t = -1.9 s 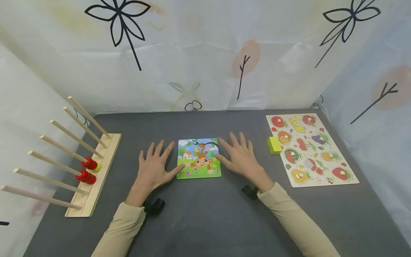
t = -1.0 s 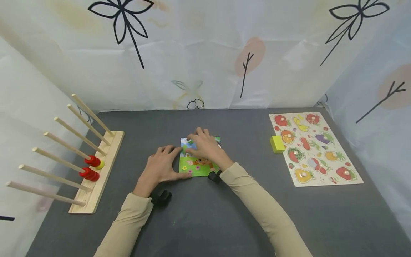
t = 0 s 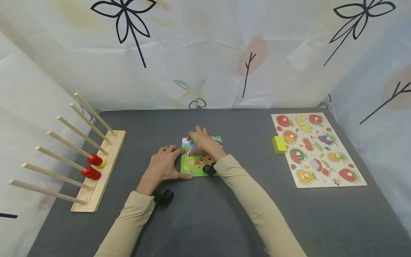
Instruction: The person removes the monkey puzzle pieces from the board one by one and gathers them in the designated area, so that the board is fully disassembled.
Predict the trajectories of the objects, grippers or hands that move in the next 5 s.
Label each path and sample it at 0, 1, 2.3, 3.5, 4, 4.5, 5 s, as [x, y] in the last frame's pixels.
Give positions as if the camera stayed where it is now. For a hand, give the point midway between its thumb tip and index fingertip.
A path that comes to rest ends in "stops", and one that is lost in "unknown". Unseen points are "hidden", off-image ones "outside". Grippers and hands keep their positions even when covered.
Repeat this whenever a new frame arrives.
corner puzzle piece with sky and green treetop: [187, 143] [187, 143] [225, 138] stops
right hand: [186, 148] [189, 145] [226, 138] [189, 149] [189, 147] [190, 147] [192, 146]

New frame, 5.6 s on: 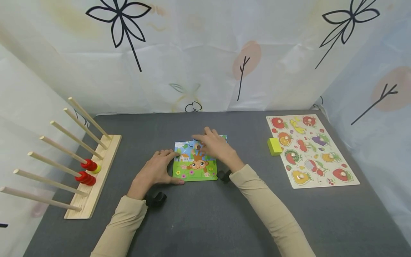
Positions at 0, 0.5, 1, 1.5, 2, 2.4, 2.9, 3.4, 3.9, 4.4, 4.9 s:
blue puzzle piece with branch and monkey tail: [198, 144] [226, 138] [235, 140] stops
right hand: [195, 144] [223, 138] [234, 139] [232, 137] [211, 141] [200, 153] [201, 156] [201, 156] [200, 150] [201, 150] [204, 147]

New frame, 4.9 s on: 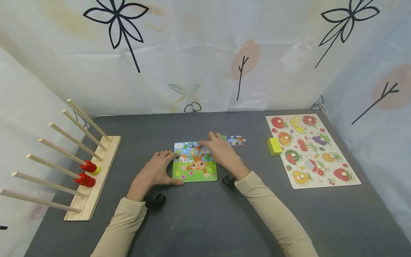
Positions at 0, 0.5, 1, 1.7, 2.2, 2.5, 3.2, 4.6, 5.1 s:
corner puzzle piece with branch and leaves: [205, 147] [228, 137] [251, 140] stops
right hand: [203, 147] [225, 137] [249, 137] [247, 139] [226, 140] [208, 145] [176, 161] stops

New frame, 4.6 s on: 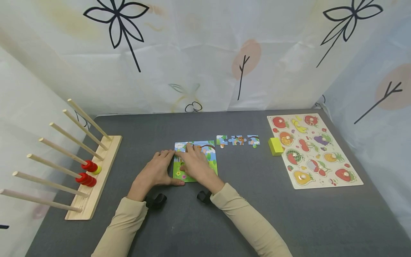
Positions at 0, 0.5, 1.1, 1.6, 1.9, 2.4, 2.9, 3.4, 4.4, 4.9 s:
puzzle piece with white house: [180, 160] [179, 160] [186, 157] [211, 152] [220, 151] [223, 153] [223, 154] [223, 154] [223, 154] hidden
left hand: [178, 167] [178, 167] [180, 170] [176, 169] [170, 161] [174, 161] stops
right hand: [175, 161] [176, 162] [184, 157] [208, 152] [216, 152] [220, 155] [220, 156] [219, 156] [219, 156] [199, 157]

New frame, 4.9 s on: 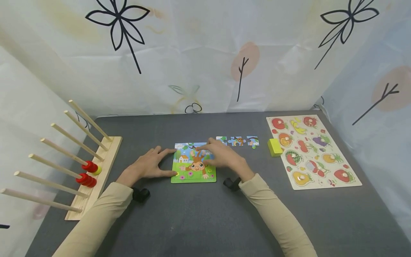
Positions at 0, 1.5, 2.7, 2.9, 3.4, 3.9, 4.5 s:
puzzle piece with monkey body: [194, 161] [192, 160] [196, 157] [215, 153] [239, 154] stops
right hand: [199, 157] [188, 164] [194, 156] [209, 152] [236, 153] [237, 156] [231, 155]

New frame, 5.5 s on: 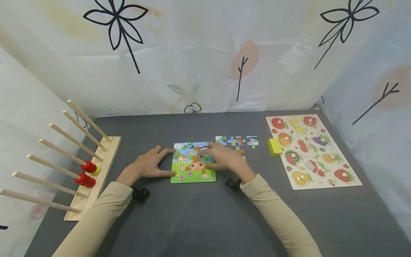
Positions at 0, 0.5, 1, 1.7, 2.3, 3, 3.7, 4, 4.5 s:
puzzle piece with monkey ear and bush: [207, 159] [206, 159] [206, 159] [206, 159] [241, 150] [253, 154] [256, 154] stops
right hand: [200, 162] [199, 164] [201, 164] [204, 161] [237, 153] [253, 156] [239, 153] [222, 156] [194, 162]

